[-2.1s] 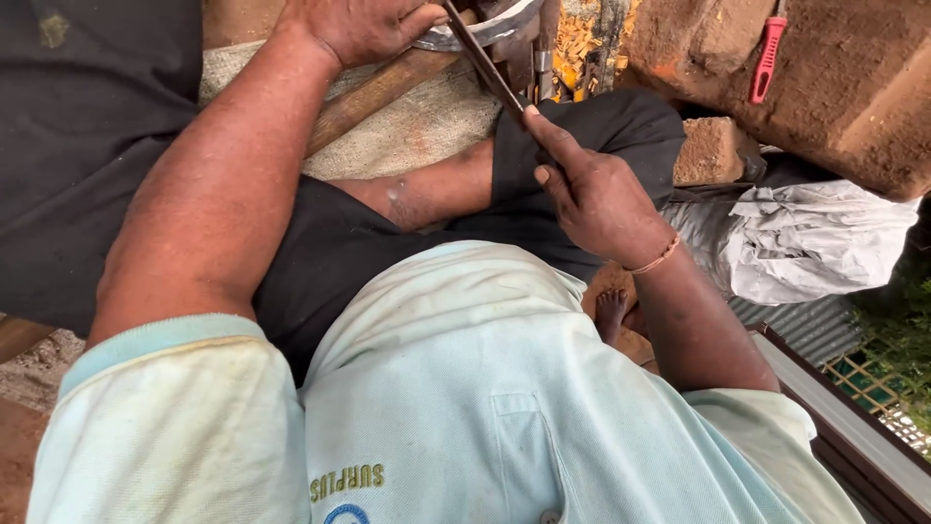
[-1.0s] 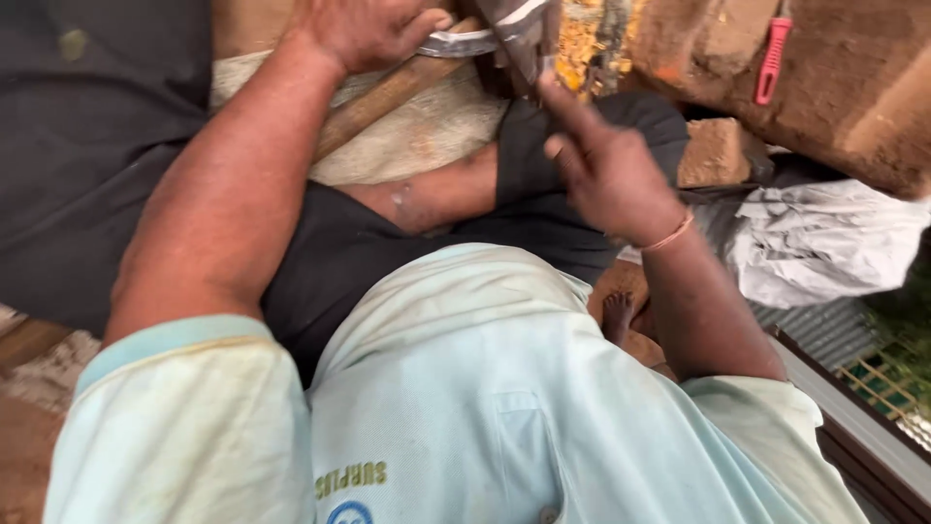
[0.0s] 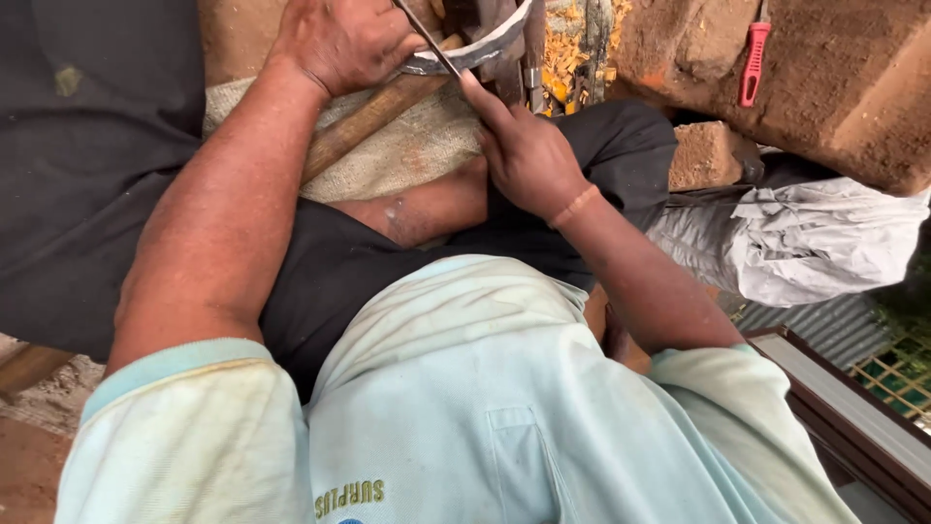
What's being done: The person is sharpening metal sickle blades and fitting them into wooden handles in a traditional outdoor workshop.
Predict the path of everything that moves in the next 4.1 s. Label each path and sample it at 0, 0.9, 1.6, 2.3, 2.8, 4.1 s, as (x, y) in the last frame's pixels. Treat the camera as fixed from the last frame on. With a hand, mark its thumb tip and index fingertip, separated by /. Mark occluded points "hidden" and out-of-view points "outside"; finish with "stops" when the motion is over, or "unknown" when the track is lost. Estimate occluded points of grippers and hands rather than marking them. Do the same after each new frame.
flat metal file: (433, 45) (471, 85) (462, 89) (471, 18) (418, 27) (474, 89)
right hand: (484, 139)/(472, 79) (521, 180)/(514, 115) (508, 173)/(498, 109) (496, 113)/(492, 45) (470, 119)/(457, 54) (534, 170)/(522, 101)

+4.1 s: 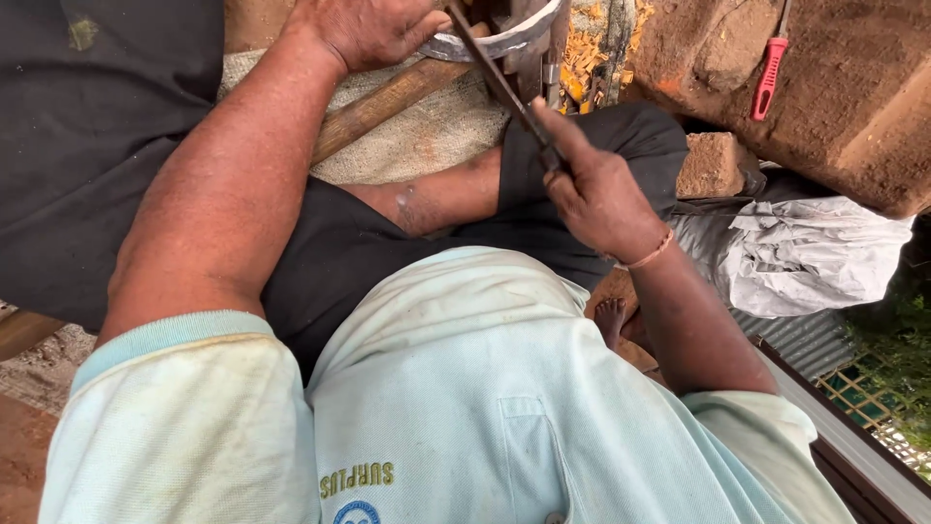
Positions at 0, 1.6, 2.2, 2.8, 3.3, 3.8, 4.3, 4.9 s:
flat metal file: (500, 82) (447, 24) (489, 84) (490, 83) (491, 87) (444, 31) (494, 77) (456, 44)
left hand: (439, 20)/(413, 21) (440, 28)/(408, 25) (445, 35)/(413, 33) (440, 31)/(414, 27) (442, 35)/(415, 34) (448, 45)/(416, 49) (445, 27)/(417, 30) (444, 33)/(408, 29)
right hand: (553, 167)/(547, 97) (484, 109)/(476, 44) (522, 168)/(514, 99) (536, 174)/(530, 108) (530, 184)/(526, 119) (483, 116)/(473, 56) (536, 178)/(532, 111) (498, 144)/(495, 81)

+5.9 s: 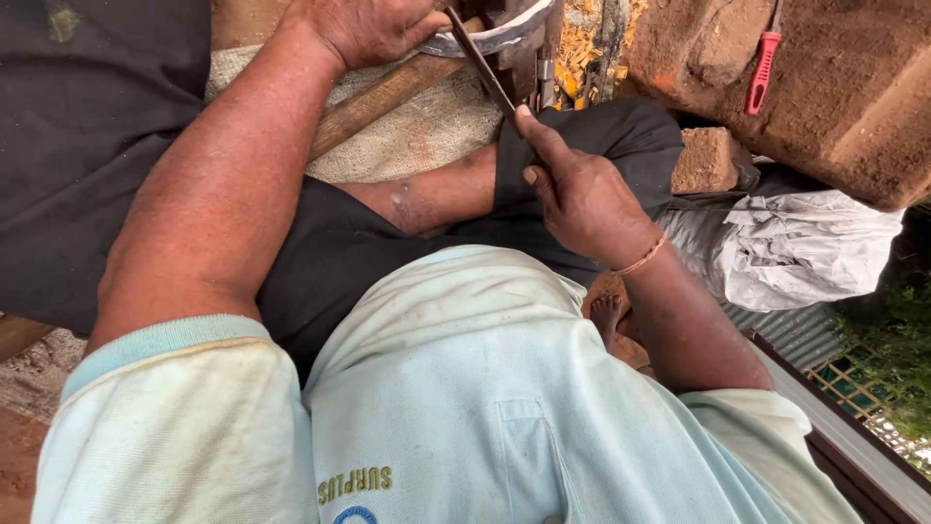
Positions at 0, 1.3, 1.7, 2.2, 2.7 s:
flat metal file: (487, 74) (481, 66) (500, 17) (512, 59) (487, 50)
right hand: (528, 173)/(522, 105) (522, 162)/(514, 97) (515, 77)/(526, 2) (557, 156)/(552, 91) (536, 151)/(527, 87)

